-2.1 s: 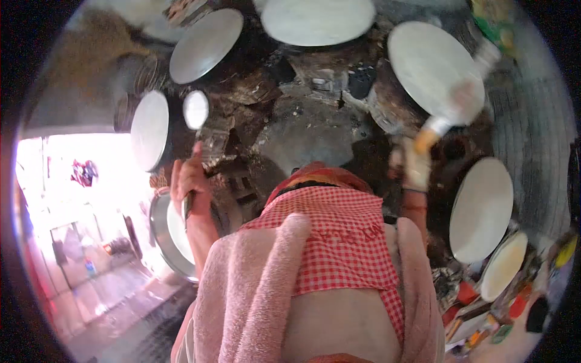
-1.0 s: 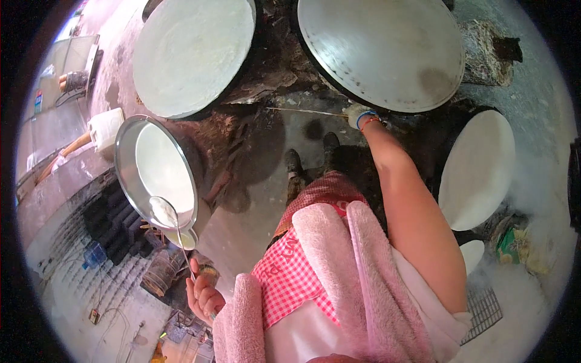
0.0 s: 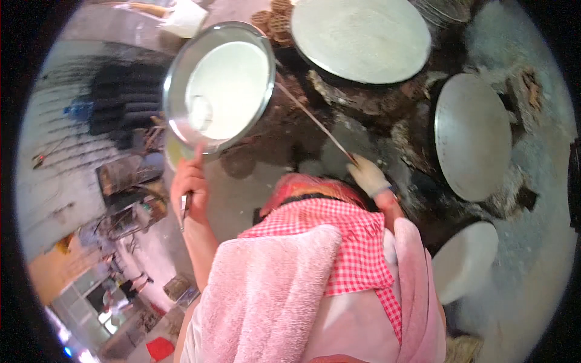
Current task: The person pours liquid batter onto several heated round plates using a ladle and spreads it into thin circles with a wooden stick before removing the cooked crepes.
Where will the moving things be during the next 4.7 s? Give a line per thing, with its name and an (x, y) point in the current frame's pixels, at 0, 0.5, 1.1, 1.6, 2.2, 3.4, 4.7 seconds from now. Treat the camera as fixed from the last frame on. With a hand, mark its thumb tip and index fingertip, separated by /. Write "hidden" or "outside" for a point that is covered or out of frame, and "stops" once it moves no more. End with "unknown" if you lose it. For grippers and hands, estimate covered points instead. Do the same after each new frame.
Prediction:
metal ladle: (194, 150) (214, 114) (211, 115) (104, 137) (153, 125) (497, 131) (389, 15)
flat wooden spreading stick: (316, 123) (235, 106) (234, 110) (148, 102) (226, 113) (490, 184) (507, 150)
left hand: (185, 164)/(208, 147) (212, 124)/(217, 122) (213, 120)/(218, 123) (102, 134)/(100, 135) (148, 135)/(154, 127) (496, 138)/(493, 140) (389, 34)/(396, 36)
right hand: (351, 167)/(352, 155) (248, 126)/(251, 119) (253, 131)/(250, 118) (186, 125)/(172, 106) (254, 128)/(252, 119) (460, 200)/(465, 197) (488, 172)/(484, 167)

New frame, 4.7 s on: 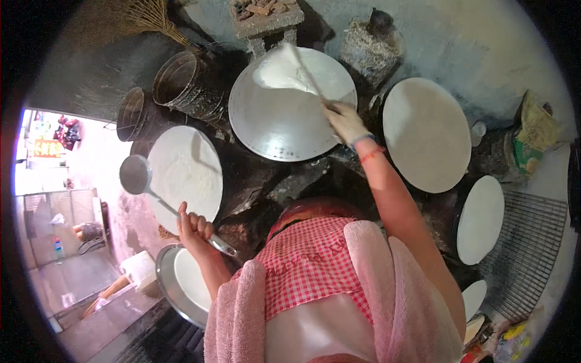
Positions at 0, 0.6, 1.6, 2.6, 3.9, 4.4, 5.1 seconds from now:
metal ladle: (168, 207) (165, 237) (166, 183) (269, 177) (201, 215) (251, 182) (291, 178)
flat wooden spreading stick: (310, 80) (283, 101) (301, 77) (353, 149) (341, 122) (330, 117) (341, 128)
left hand: (182, 212)/(184, 203) (181, 243)/(181, 230) (182, 196)/(184, 187) (263, 212)/(260, 190) (206, 234)/(210, 219) (256, 200)/(259, 188) (301, 180)/(304, 173)
right hand: (327, 113)/(325, 112) (321, 123)/(317, 121) (327, 93)/(326, 87) (340, 198)/(344, 194) (355, 162)/(355, 168) (346, 151)/(343, 144) (351, 166)/(345, 158)

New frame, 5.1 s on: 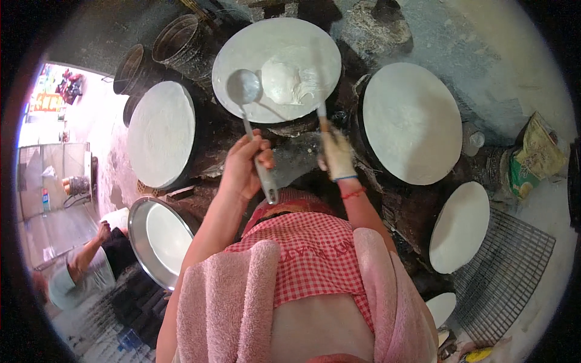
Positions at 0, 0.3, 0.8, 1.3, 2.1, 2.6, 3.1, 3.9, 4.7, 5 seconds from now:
metal ladle: (250, 129) (247, 115) (120, 191) (151, 275) (135, 283) (159, 279) (131, 292) (159, 283) (381, 328) (416, 347)
flat wooden spreading stick: (320, 95) (297, 105) (288, 105) (181, 136) (138, 174) (116, 164) (121, 22) (447, 354) outside outside
thin round crepe: (161, 133) (161, 133) (161, 133) (161, 133) (161, 133) (148, 128) (159, 58) (406, 299) outside (421, 352)
left hand: (259, 132)/(265, 127) (242, 119)/(260, 108) (121, 222)/(131, 196) (154, 284)/(155, 275) (146, 293)/(143, 280) (164, 291)/(164, 279) (142, 308)/(137, 292) (166, 298)/(166, 283) (367, 334)/(374, 329) (394, 340)/(397, 335)
right hand: (322, 135)/(320, 127) (318, 134)/(313, 127) (291, 139)/(292, 125) (204, 178)/(209, 170) (161, 189)/(157, 167) (129, 165)/(127, 156) (139, 39)/(140, 39) (436, 356)/(444, 343) outside (402, 362)/(397, 362)

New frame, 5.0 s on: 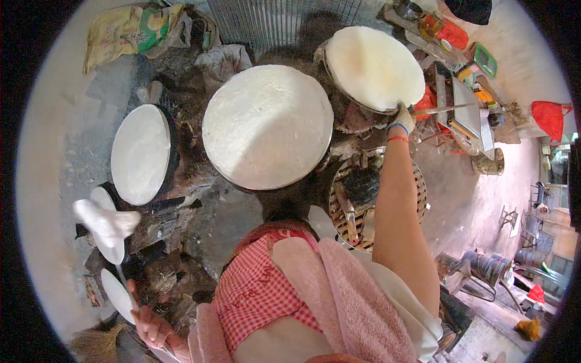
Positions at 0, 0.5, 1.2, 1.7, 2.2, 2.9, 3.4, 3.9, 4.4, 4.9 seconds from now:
metal ladle: (123, 272) (150, 284) outside outside outside outside outside outside outside outside
flat wooden spreading stick: (438, 110) (379, 92) (144, 340) (146, 339) (149, 345) (145, 347) (155, 359) outside stops
thin round crepe: (374, 68) (345, 80) hidden hidden hidden hidden hidden hidden hidden hidden
left hand: (163, 267)/(174, 250) (152, 302)/(155, 286) outside outside outside outside/(248, 362) outside outside outside outside
right hand: (401, 99)/(406, 104) (334, 126)/(352, 113) (159, 336)/(154, 333) (152, 335)/(150, 332) (154, 341)/(153, 337) (150, 342)/(149, 338) (155, 352)/(157, 350) (160, 352)/(162, 350) (160, 352)/(163, 348) (152, 352)/(154, 350)

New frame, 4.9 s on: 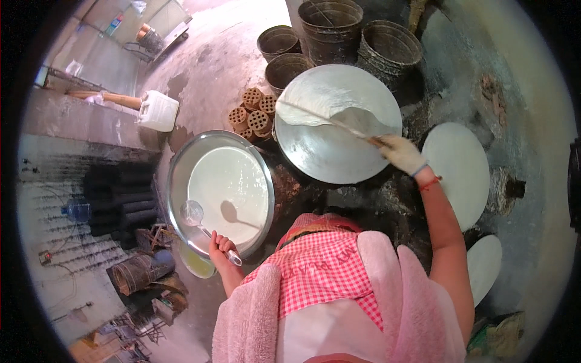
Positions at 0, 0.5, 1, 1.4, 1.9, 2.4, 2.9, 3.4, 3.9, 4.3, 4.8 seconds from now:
metal ladle: (206, 231) (212, 205) (267, 164) (305, 208) (212, 204) (188, 235) (199, 232) (224, 231) (215, 221) (214, 212) (296, 173)
flat wooden spreading stick: (333, 123) (358, 100) (345, 131) (365, 189) (283, 152) (370, 167) (378, 172) (392, 143) (371, 141) (358, 145) (351, 157)
left hand: (211, 232)/(215, 242) (218, 209)/(219, 213) (269, 202)/(260, 181) (296, 241)/(296, 220) (215, 226)/(219, 212) (193, 243)/(196, 237) (204, 239)/(208, 231) (231, 238)/(235, 230) (222, 225)/(225, 220) (221, 223)/(223, 214) (292, 188)/(299, 181)
right hand: (378, 141)/(374, 136) (384, 132)/(380, 125) (383, 154)/(381, 145) (392, 234)/(397, 219) (287, 188)/(285, 190) (370, 201)/(366, 205) (384, 213)/(386, 215) (401, 181)/(397, 187) (372, 184)/(375, 171) (359, 189)/(361, 177) (369, 199)/(368, 185)

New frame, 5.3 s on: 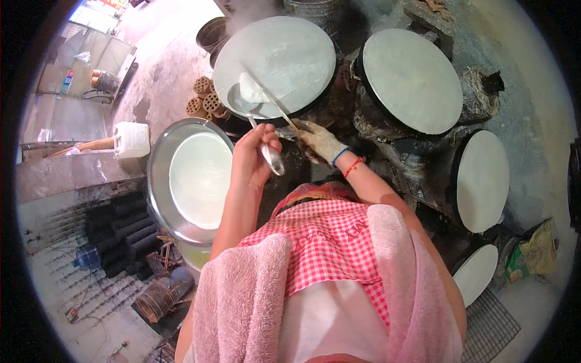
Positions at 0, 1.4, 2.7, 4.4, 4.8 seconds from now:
metal ladle: (255, 127) (386, 256) (467, 311) (303, 329) (146, 259)
flat wooden spreading stick: (274, 103) (432, 307) outside outside (214, 247)
thin round crepe: hidden (404, 362) outside outside hidden
left hand: (255, 127)/(261, 126) (365, 255)/(376, 262) (460, 315)/(460, 312) (296, 330)/(317, 323) (154, 272)/(158, 262)
right hand: (299, 132)/(294, 125) (402, 310)/(400, 306) outside (377, 362)/(379, 358) (240, 280)/(238, 263)

